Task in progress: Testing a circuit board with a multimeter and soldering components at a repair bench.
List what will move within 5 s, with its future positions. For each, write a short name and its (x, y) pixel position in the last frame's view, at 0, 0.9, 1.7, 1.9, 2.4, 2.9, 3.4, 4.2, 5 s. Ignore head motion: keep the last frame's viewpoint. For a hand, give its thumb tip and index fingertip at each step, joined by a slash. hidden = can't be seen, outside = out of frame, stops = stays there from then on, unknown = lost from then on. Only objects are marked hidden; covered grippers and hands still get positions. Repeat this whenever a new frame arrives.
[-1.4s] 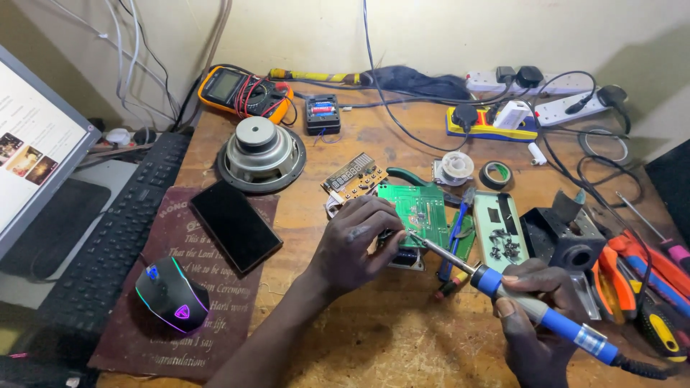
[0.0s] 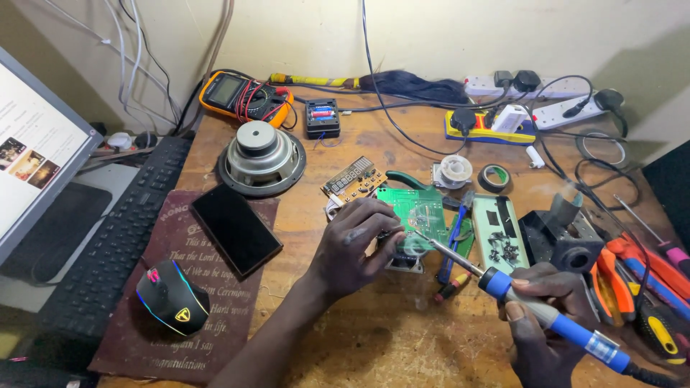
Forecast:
blue and grey soldering iron: (520, 299) (598, 278) (640, 283) (687, 303) outside (599, 290) (590, 289) stops
left hand: (403, 233)/(397, 231) (386, 216)/(377, 216) (364, 209)/(375, 201) (366, 219)/(382, 211) (374, 226)/(389, 214) (380, 225)/(375, 177) (410, 260)/(382, 174) (408, 260)/(371, 172) (416, 270)/(390, 186)
right hand: (513, 304)/(521, 289) (614, 286)/(606, 273) (640, 268)/(606, 288) outside outside (595, 285)/(607, 283) (557, 282)/(544, 300) (430, 248)/(455, 181) (435, 258)/(453, 200)

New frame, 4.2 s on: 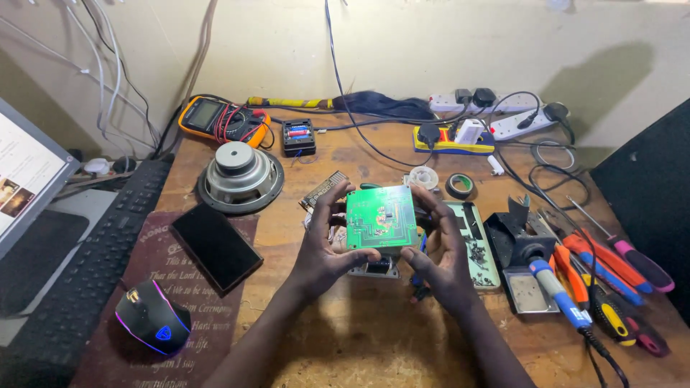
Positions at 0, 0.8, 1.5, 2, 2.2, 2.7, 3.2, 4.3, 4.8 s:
green square circuit board: (381, 218) (382, 224) (381, 221) (380, 225) (379, 228) (377, 232) (379, 236) (383, 229) (380, 229)
left hand: (380, 262)/(342, 184) (386, 270)/(359, 195) (382, 262)/(356, 198) (383, 263)/(356, 198) (382, 267)/(354, 196) (381, 271)/(354, 196) (380, 271)/(359, 201) (391, 276)/(361, 202) (388, 274)/(358, 205)
right hand: (398, 249)/(417, 188) (403, 259)/(417, 206) (402, 256)/(416, 199) (408, 255)/(407, 201) (411, 262)/(410, 203) (412, 260)/(419, 206) (406, 248)/(420, 209) (415, 241)/(423, 207) (411, 255)/(416, 208)

